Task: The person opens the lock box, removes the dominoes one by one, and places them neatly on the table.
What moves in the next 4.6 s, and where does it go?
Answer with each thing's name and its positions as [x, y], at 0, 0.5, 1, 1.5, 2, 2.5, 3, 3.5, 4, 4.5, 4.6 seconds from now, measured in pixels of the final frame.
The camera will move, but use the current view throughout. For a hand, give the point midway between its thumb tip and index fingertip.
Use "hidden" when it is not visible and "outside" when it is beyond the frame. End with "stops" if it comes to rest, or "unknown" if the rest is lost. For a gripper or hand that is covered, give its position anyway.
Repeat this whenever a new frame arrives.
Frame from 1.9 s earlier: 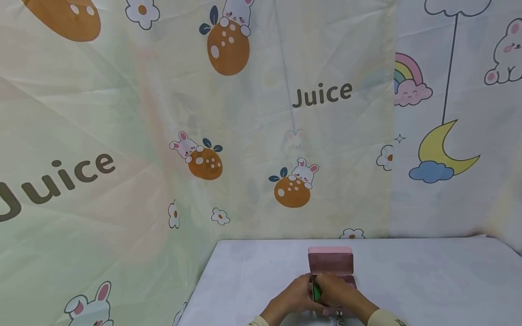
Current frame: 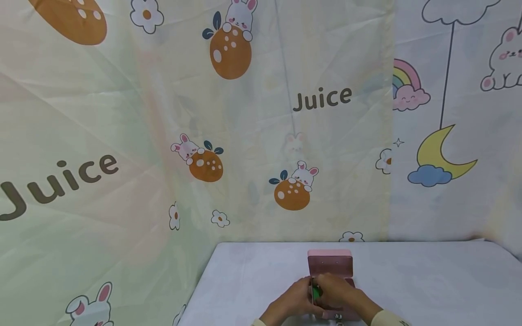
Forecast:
green domino: [316, 292] [315, 292] [317, 292] [323, 293] [328, 292] [328, 292] [333, 292] [336, 291] [339, 290] [344, 289] [345, 288]
right hand: [317, 301] [318, 301] [320, 301] [324, 300] [330, 299] [331, 300] [333, 300] [336, 298] [340, 296] [344, 294] [346, 294]

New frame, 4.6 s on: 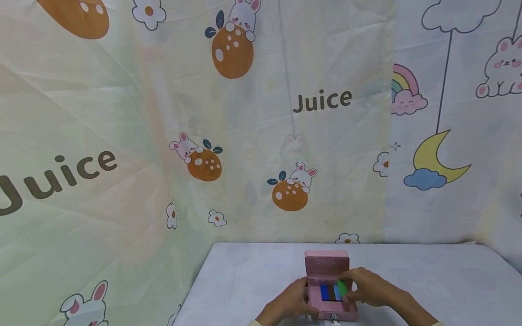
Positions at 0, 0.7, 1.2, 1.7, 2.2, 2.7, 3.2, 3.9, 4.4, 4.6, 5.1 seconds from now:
green domino: [343, 289] [350, 288] [353, 289] [356, 290] [359, 293] [360, 296] stops
right hand: [343, 295] [349, 295] [354, 295] [358, 297] [361, 300] [360, 303] stops

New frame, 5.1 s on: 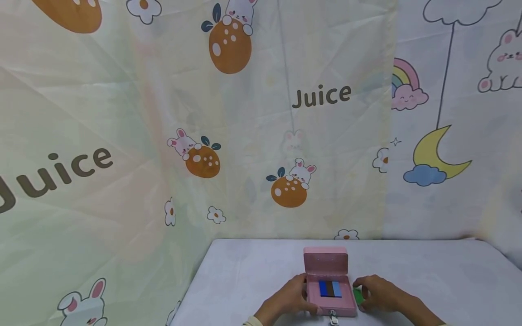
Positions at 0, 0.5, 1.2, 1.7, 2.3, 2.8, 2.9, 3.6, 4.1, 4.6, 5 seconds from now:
dark blue domino: [323, 288] [323, 288] [323, 288] [323, 288] [323, 288] [321, 288] [321, 288] [319, 289] [315, 290] [311, 291] [311, 292]
right hand: [359, 302] [359, 300] [346, 290] [333, 289] [326, 296] [324, 294] [323, 294] [320, 294] [317, 296] [311, 298] [312, 301]

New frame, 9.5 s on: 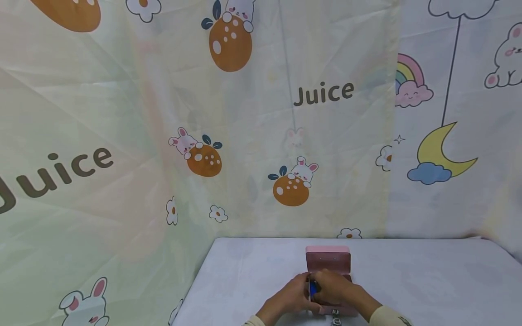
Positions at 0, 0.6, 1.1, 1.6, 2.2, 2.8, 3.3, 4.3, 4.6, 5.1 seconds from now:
dark blue domino: [312, 288] [313, 287] [313, 286] [316, 286] [319, 287] [324, 288] [329, 288] [335, 288] [338, 286] [346, 284]
right hand: [312, 295] [313, 295] [314, 294] [315, 293] [317, 293] [322, 293] [326, 293] [335, 293] [336, 291] [344, 289]

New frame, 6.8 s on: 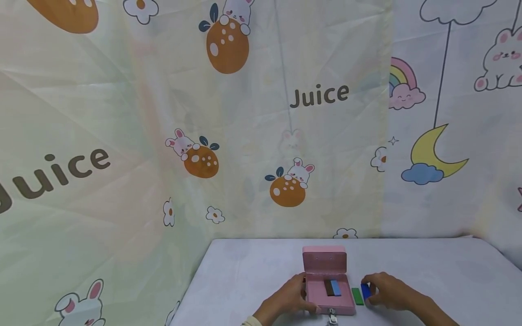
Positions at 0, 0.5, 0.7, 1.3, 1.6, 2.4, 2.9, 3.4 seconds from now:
right hand: [366, 298] [367, 301] [367, 301] [368, 301] [368, 301] [368, 300] [362, 291] [345, 287]

